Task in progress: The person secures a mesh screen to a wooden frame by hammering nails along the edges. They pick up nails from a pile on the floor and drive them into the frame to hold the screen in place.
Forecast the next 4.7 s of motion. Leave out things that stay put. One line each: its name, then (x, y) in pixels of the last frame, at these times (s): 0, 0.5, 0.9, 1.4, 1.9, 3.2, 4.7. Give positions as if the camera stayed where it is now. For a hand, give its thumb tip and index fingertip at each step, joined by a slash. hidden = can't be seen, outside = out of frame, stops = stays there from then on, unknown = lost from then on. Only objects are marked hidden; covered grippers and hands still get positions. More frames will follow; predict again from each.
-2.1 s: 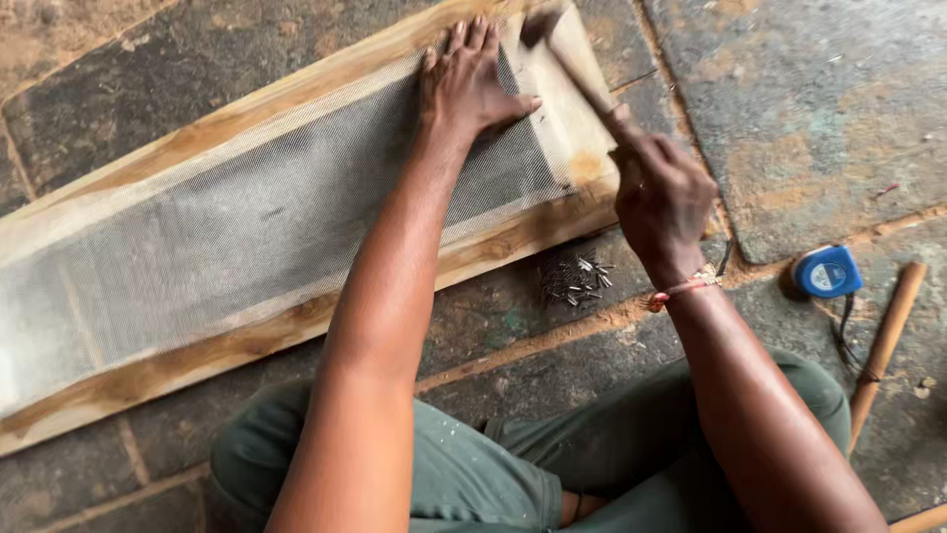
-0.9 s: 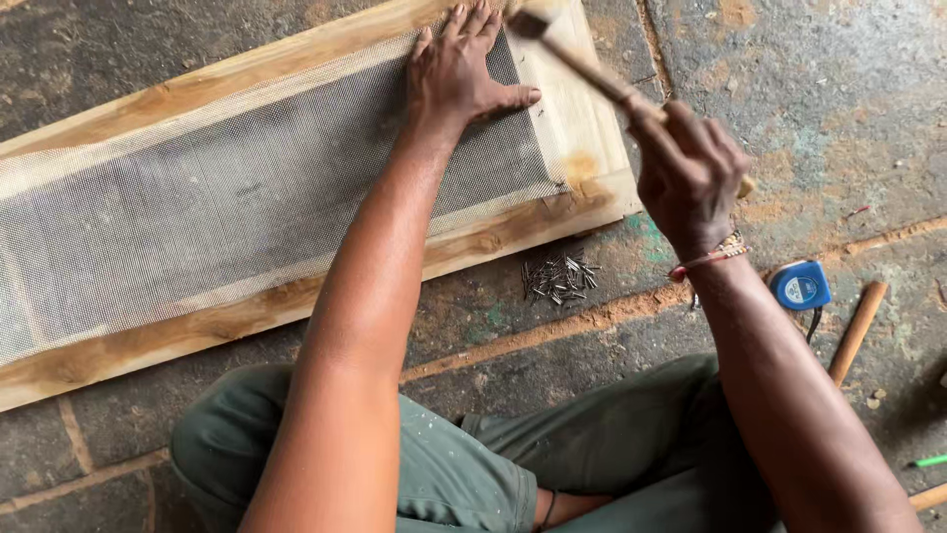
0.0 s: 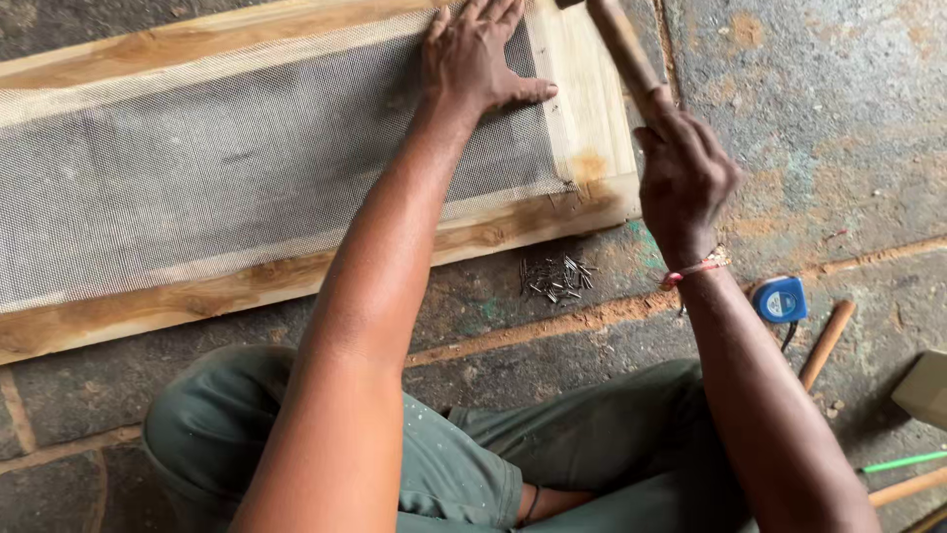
wooden-handled hammer: (636, 71) (664, 68) (675, 90) (711, 170) (704, 170) (716, 93) (683, 104)
left hand: (554, 102)/outside (555, 100)/outside (550, 101)/(519, 0) (568, 271)/(562, 266) (583, 274)/(572, 270) (518, 33)/(533, 9) (526, 20)/outside
right hand: (643, 130)/(646, 107) (669, 121)/(665, 98) (677, 119)/(685, 88) (725, 122)/(711, 141) (722, 125)/(704, 144) (705, 138)/(731, 100) (677, 149)/(700, 109)

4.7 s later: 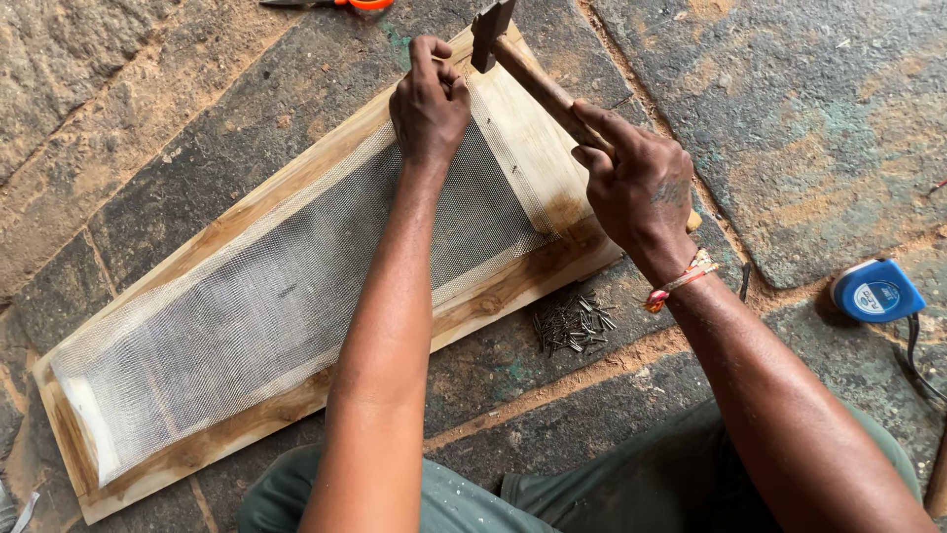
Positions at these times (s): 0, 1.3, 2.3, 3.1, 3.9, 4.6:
wooden-handled hammer: (562, 107) (556, 117) (542, 124) (560, 96) (531, 85) (533, 80)
left hand: (448, 76)/(439, 52) (461, 74)/(442, 50) (467, 83)/(432, 38) (441, 83)/(414, 64) (461, 92)/(429, 65) (460, 85)/(428, 59)
right hand: (580, 147)/(579, 105) (570, 150)/(564, 111) (567, 154)/(547, 120) (576, 140)/(593, 128) (562, 139)/(553, 91) (569, 139)/(555, 95)

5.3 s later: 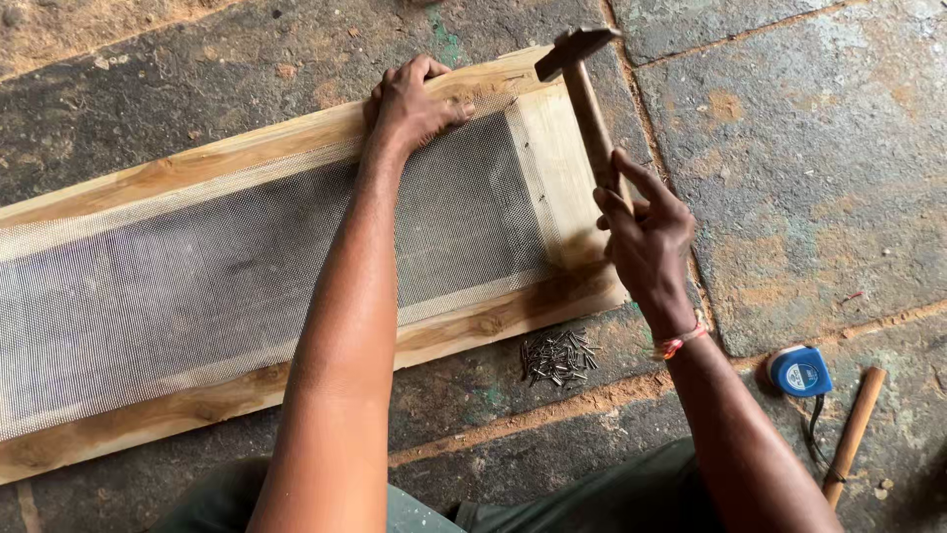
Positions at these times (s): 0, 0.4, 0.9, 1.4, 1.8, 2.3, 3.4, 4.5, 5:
wooden-handled hammer: (596, 141) (576, 169) (592, 140) (587, 157) (598, 137) (673, 169) (690, 208) (680, 249) (693, 241)
left hand: (473, 113)/(445, 79) (471, 114)/(444, 81) (473, 116)/(445, 82) (476, 116)/(446, 84) (474, 119)/(448, 87) (502, 158)/(485, 132) (591, 307)/(588, 309) (535, 263)/(541, 267) (537, 262)/(537, 265)
right hand: (604, 192)/(620, 151) (591, 198)/(593, 167) (593, 192)/(603, 147) (601, 199)/(604, 154) (605, 200)/(608, 162) (668, 181)/(677, 163) (673, 194)/(687, 204) (673, 207)/(683, 205) (690, 207)/(700, 195)

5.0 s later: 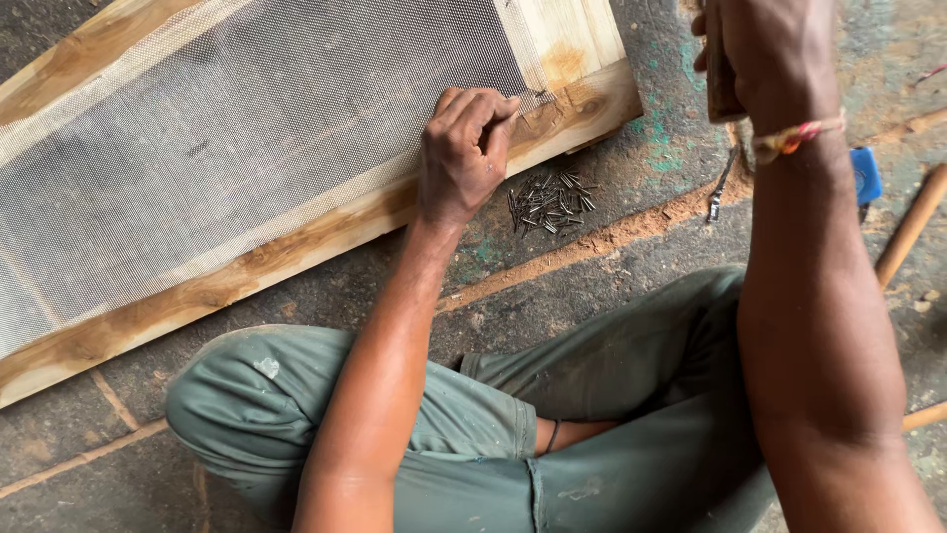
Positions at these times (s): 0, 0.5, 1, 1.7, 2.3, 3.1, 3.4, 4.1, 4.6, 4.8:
wooden-handled hammer: (719, 52) (580, 158) (582, 173) (584, 179) (577, 175) (557, 178) (554, 192) (551, 189) (573, 164) (569, 175)
small metal nail: (524, 102) (509, 116) (498, 115) (502, 118) (516, 114) (511, 114) hidden hidden hidden hidden
left hand: (510, 108)/(509, 112) (493, 118)/(491, 127) (480, 117)/(483, 129) (482, 121)/(485, 130) (490, 118)/(498, 123) (497, 108)/(471, 87) (496, 110)/(464, 83) (461, 109)/(435, 60) (460, 97)/(436, 56) (458, 94)/(441, 55)
right hand: outside (595, 234)/(621, 190) (600, 240)/(610, 179) (599, 241)/(610, 181) (597, 241)/(602, 184) (572, 259)/(578, 204) (576, 260)/(580, 206) (575, 263)/(576, 215) (575, 265)/(577, 208) (576, 264)/(581, 216)

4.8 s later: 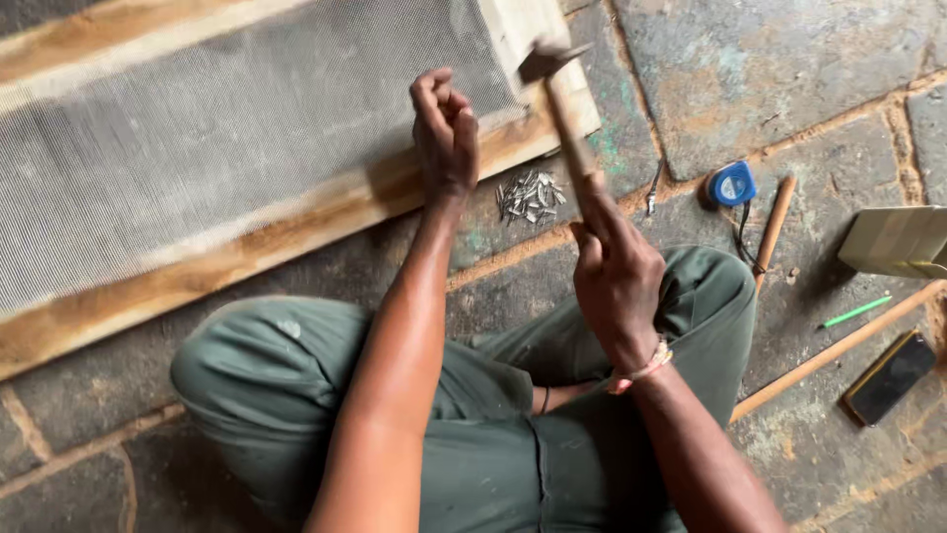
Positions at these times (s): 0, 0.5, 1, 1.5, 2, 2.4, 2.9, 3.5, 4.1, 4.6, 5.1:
wooden-handled hammer: (574, 148) (569, 176) (561, 176) (571, 178) (663, 173) (666, 169) (659, 177) (662, 177) (625, 168) (565, 168) (547, 174)
small metal nail: hidden hidden hidden hidden hidden hidden hidden (448, 133) (454, 112) stops
left hand: (463, 96)/(447, 64) (461, 91)/(446, 63) (463, 85)/(446, 60) (471, 93)/(471, 72) (531, 181)/(532, 172) (527, 180)/(529, 174) (538, 174)/(535, 178) (446, 135)/(449, 121) (439, 120)/(443, 125) (440, 121)/(442, 119) (438, 123)/(443, 104)
right hand: (579, 224)/(587, 177) (572, 226)/(592, 179) (577, 231)/(582, 178) (591, 227)/(607, 178) (648, 202)/(666, 166) (652, 201)/(669, 163) (648, 206)/(663, 168) (651, 211)/(665, 171) (616, 210)/(632, 164) (572, 229)/(588, 173) (564, 235)/(566, 183)

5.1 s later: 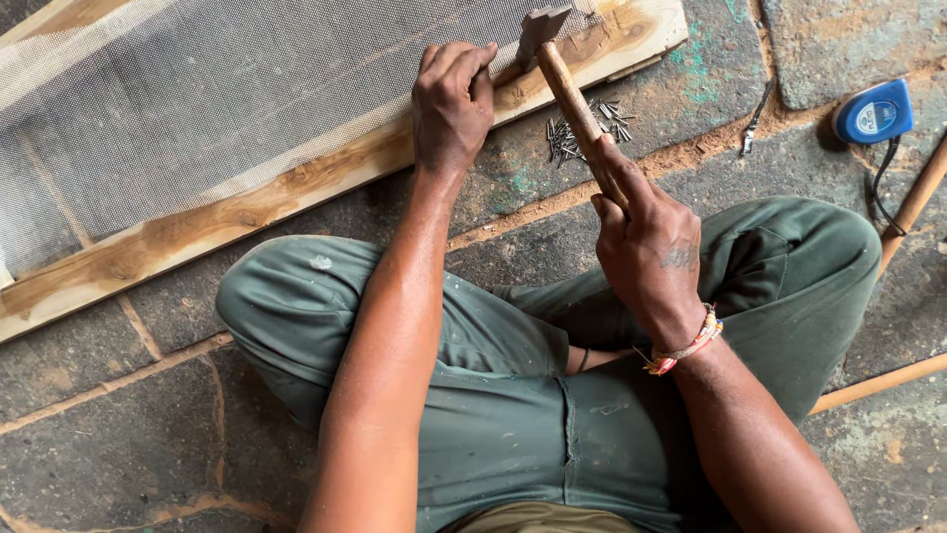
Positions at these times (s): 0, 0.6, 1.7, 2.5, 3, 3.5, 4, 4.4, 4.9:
wooden-handled hammer: (584, 126) (562, 122) (556, 121) (582, 108) (529, 91) (543, 57) (554, 54) (527, 65) (539, 82)
wooden frame with mesh screen: (249, 96) (249, 96) (249, 96) (211, 97) (194, 101) (172, 85) (185, 83) (178, 63) (186, 78)
left hand: (483, 65)/(485, 43) (476, 64)/(460, 10) (476, 55)/(455, 20) (486, 82)/(435, 26) (488, 80)/(423, 36) (488, 71)/(422, 24) (497, 73)/(417, 19) (496, 63)/(414, 4) (497, 77)/(415, 19)
right hand: (603, 199)/(605, 138) (583, 193)/(586, 134) (583, 195)/(578, 141) (595, 189)/(613, 129) (551, 164)/(547, 103) (559, 149)/(546, 91) (562, 139)/(559, 84) (559, 144)/(558, 87) (581, 146)/(564, 89)

